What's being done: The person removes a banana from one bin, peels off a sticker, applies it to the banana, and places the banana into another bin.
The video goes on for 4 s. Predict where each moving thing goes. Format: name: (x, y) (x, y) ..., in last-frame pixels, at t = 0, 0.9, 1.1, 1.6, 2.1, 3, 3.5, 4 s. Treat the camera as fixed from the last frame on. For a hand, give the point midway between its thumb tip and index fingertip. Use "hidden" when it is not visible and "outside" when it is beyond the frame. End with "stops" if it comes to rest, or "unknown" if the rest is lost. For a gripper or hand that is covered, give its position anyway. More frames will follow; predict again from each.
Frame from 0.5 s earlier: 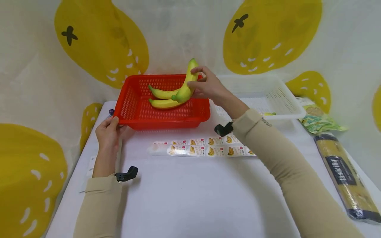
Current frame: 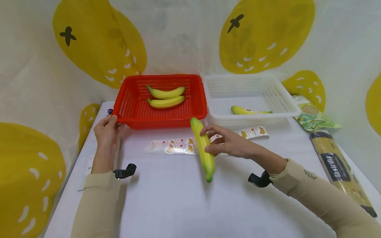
yellow banana with green tips: (204, 148) (207, 174) stops
partly used sticker strip: (197, 149) (197, 149) (197, 149) (197, 149) (204, 148) (208, 145) (212, 148) (214, 152)
banana label sticker: (174, 149) (174, 149) (174, 149) (174, 149) (174, 149) (179, 145) (185, 143) (188, 146)
banana label sticker: (192, 149) (192, 149) (192, 149) (192, 149) (192, 149) (197, 145) (203, 147) hidden
left hand: (116, 114) (116, 112) (119, 117) (162, 140) (167, 146) (172, 142) (179, 141) (182, 142)
right hand: (206, 142) (204, 171) (203, 171) (204, 173) (205, 175) (201, 161) (189, 138) (189, 141)

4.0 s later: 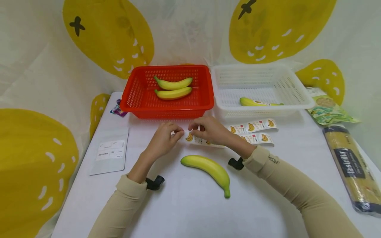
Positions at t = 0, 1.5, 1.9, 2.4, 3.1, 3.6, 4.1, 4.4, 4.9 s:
banana label sticker: (193, 138) (192, 132) (193, 127) (192, 124) (196, 128) (196, 130) (197, 135) (199, 134) (203, 135)
left hand: (187, 134) (183, 134) (182, 134) (181, 133) (175, 138) (190, 122) (198, 129) stops
right hand: (194, 133) (197, 126) (199, 123) (201, 121) (204, 123) (204, 125) (204, 128) (206, 127) (216, 134)

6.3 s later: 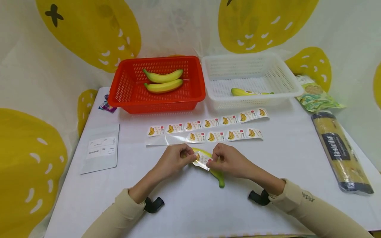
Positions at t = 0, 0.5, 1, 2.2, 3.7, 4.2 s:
left hand: (199, 158) (199, 157) (198, 156) (195, 152) stops
right hand: (215, 166) (215, 166) (214, 163) (209, 161) (208, 161) (217, 146)

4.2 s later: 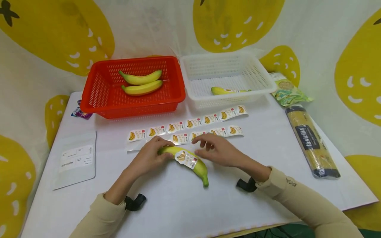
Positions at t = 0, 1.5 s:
yellow banana with green tips: (188, 159) (197, 130)
banana label sticker: (186, 159) (193, 130)
left hand: (177, 152) (179, 131)
right hand: (200, 147) (278, 87)

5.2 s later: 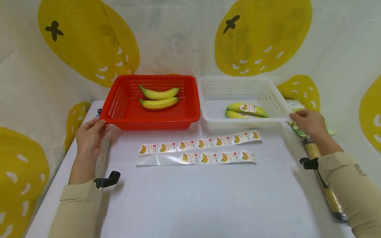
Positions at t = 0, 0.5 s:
right hand: (298, 114) (244, 76)

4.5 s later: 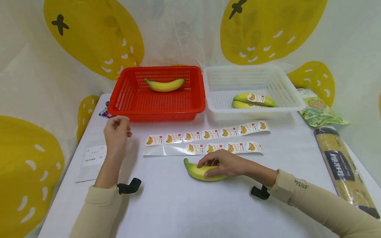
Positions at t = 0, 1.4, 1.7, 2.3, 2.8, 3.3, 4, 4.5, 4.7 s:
partly used sticker strip: (205, 149) (206, 148) (211, 144) (212, 147) (210, 149) (209, 148) (205, 140) (200, 146) (198, 148)
banana label sticker: (195, 149) (196, 147) (200, 143) (201, 143) (199, 145) (196, 143) (201, 135) (203, 129) (204, 131)
left hand: (133, 118) (187, 146) (191, 142) (194, 139) (193, 140) (191, 140) (188, 140) (182, 141) (180, 142)
right hand: (205, 173) (205, 166) (208, 134) (201, 140) (200, 142) (200, 141) (206, 129) (211, 125) (211, 127)

